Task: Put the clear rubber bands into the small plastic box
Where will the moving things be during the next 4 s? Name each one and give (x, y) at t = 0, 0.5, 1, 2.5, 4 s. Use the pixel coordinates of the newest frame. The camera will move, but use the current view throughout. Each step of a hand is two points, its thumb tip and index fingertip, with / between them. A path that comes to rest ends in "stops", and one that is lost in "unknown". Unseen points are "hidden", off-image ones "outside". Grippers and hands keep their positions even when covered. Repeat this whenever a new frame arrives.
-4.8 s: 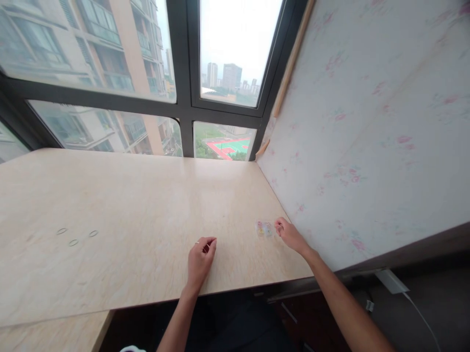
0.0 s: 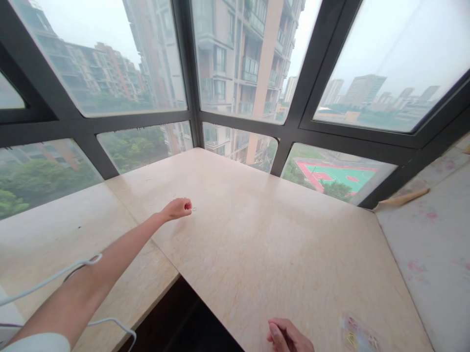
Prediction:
small thin rubber band: (193, 209) (258, 225) hidden hidden hidden
left hand: (189, 210)/(189, 211) (260, 222)/(255, 223) (363, 313)/(361, 317) (260, 248)/(263, 246) (257, 245)/(260, 242)

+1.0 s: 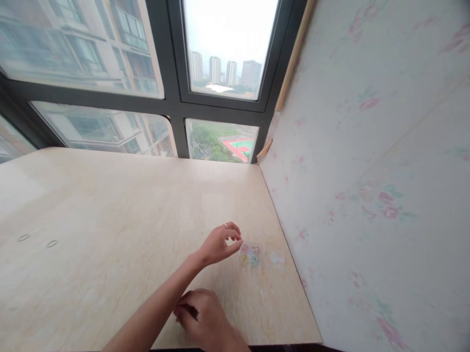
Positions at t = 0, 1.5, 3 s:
left hand: (242, 242)/(241, 246) (164, 242)/(171, 238) (159, 242)/(164, 236)
right hand: (179, 310)/(171, 317) (65, 257)/(66, 264) (101, 265)/(110, 262)

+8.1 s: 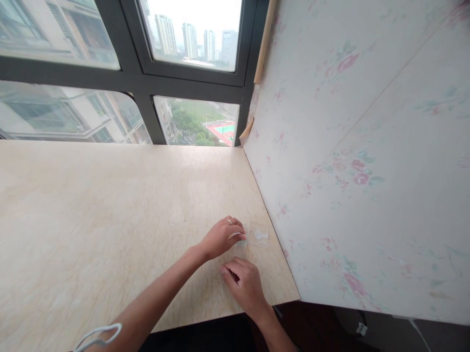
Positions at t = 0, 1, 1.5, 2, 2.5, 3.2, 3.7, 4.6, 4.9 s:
clear plastic box lid with white print: (260, 235) (260, 235) (260, 235) (262, 237) (246, 244) (229, 243) (237, 238) stops
left hand: (244, 236)/(245, 238) (198, 233)/(203, 230) (196, 235)/(201, 231) (196, 235)/(201, 232) (199, 240)/(201, 230) (223, 261)/(221, 226) (234, 252)/(234, 219) (233, 248)/(233, 220) (231, 248)/(233, 222)
right hand: (224, 267)/(225, 279) (230, 267)/(229, 279) (258, 244)/(258, 218) (254, 242)/(257, 219) (259, 235)/(242, 226) (250, 249)/(244, 227) (242, 247)/(246, 218) stops

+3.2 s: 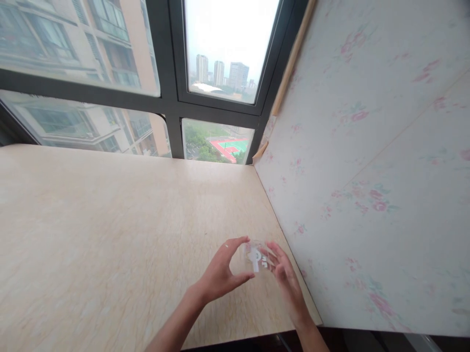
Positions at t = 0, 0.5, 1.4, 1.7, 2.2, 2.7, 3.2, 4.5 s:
left hand: (252, 275)/(248, 240) (258, 267)/(257, 235) (254, 264)/(253, 235) (253, 264)/(254, 237) (253, 262)/(253, 237) (252, 262)/(250, 237) (249, 262)/(251, 239) (248, 265)/(245, 242)
right hand: (278, 264)/(268, 242) (264, 263)/(267, 234) (261, 261)/(262, 235) (262, 261)/(263, 235) (262, 261)/(264, 236) (261, 262)/(261, 234) (264, 261)/(257, 235) (256, 268)/(251, 250)

